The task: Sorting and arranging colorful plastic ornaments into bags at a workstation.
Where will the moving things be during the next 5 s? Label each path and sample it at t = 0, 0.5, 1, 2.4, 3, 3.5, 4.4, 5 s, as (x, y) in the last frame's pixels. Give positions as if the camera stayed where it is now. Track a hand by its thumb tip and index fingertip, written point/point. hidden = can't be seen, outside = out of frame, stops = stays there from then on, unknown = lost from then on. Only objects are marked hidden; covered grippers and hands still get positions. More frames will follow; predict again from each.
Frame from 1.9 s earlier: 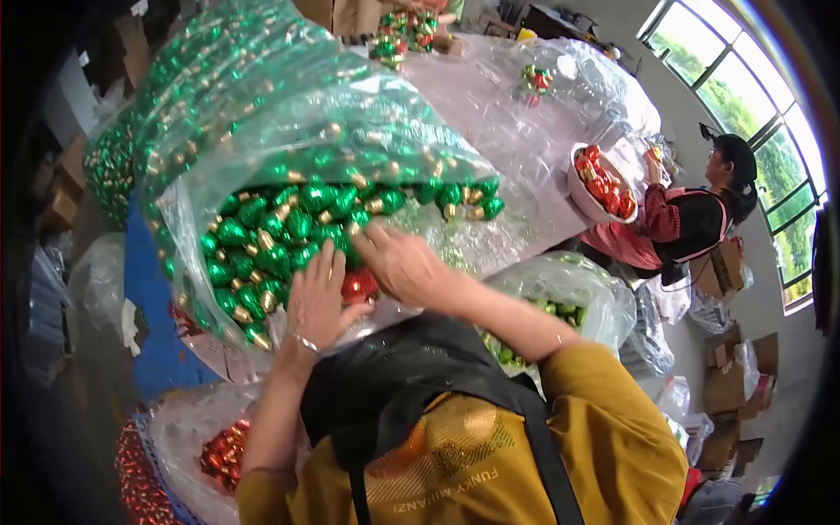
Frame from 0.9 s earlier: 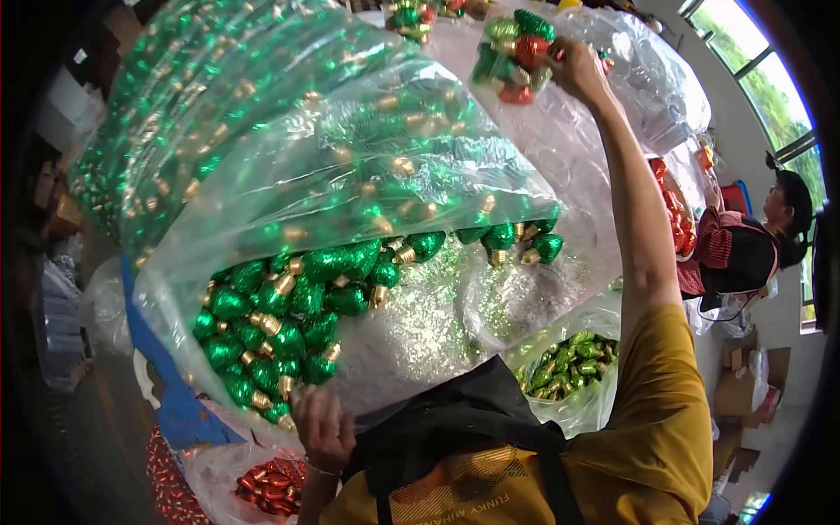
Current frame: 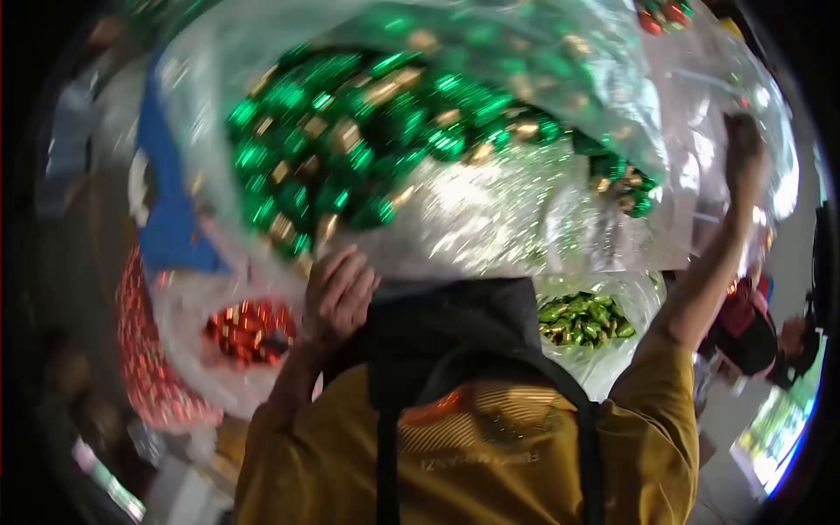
clear plastic tub: hidden (504, 216) (489, 216) (489, 216) (489, 216) (489, 216) (489, 216) (423, 220)
red bulb ornament: hidden hidden hidden hidden hidden hidden (209, 337) (307, 209)
open plastic bag of red ornaments: (243, 335) (243, 335) (243, 335) (225, 362) (238, 331) stops
left hand: (374, 279)/(372, 268) (277, 334)/(273, 331) (231, 306)/(211, 320) (220, 340)/(212, 326) (280, 277)/(275, 272) (305, 305)/(293, 294) (225, 311)/(220, 305) (373, 192)/(379, 159)
right hand: (728, 124)/(728, 123) (515, 252)/(508, 236) (559, 267)/(561, 248) (469, 294)/(469, 282) (468, 301)/(467, 291) (462, 308)/(460, 296) (475, 327)/(485, 314) (477, 279)/(473, 267)

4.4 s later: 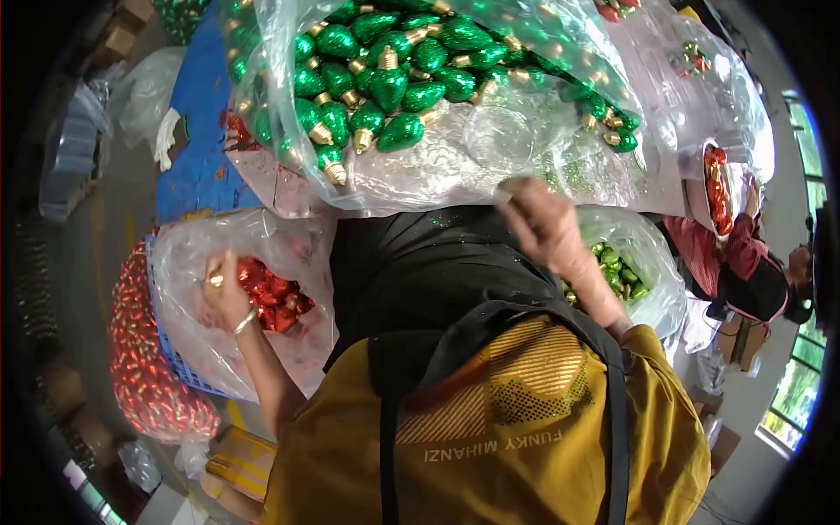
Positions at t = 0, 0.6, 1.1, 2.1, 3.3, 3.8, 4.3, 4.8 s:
clear plastic tub: (501, 135) (445, 146) (477, 147) (477, 147) (472, 163) (477, 151) (475, 146) (488, 152)
red bulb ornament: (217, 280) (333, 143) (304, 156) (470, 134) (449, 143) (448, 138) (455, 135) (468, 150)
lime green bulb ornament: hidden hidden hidden (584, 134) (455, 161) (485, 160) (479, 163) (504, 169)
dark green bulb ornament: hidden hidden (345, 90) (515, 151) (515, 151) (515, 151) (515, 151) (492, 134)
left hand: (239, 251)/(234, 246) (396, 135)/(402, 107) (307, 93)/(294, 57) (474, 149)/(471, 109) (453, 169)/(462, 161) (451, 171)/(463, 163) (450, 169)/(468, 161) (449, 162)/(466, 156)
right hand: (508, 206)/(514, 191) (500, 180)/(495, 165) (585, 245)/(593, 248) (599, 161)/(601, 98) (465, 174)/(456, 154) (490, 139)/(487, 134) (511, 149)/(501, 141) (498, 167)/(504, 153)

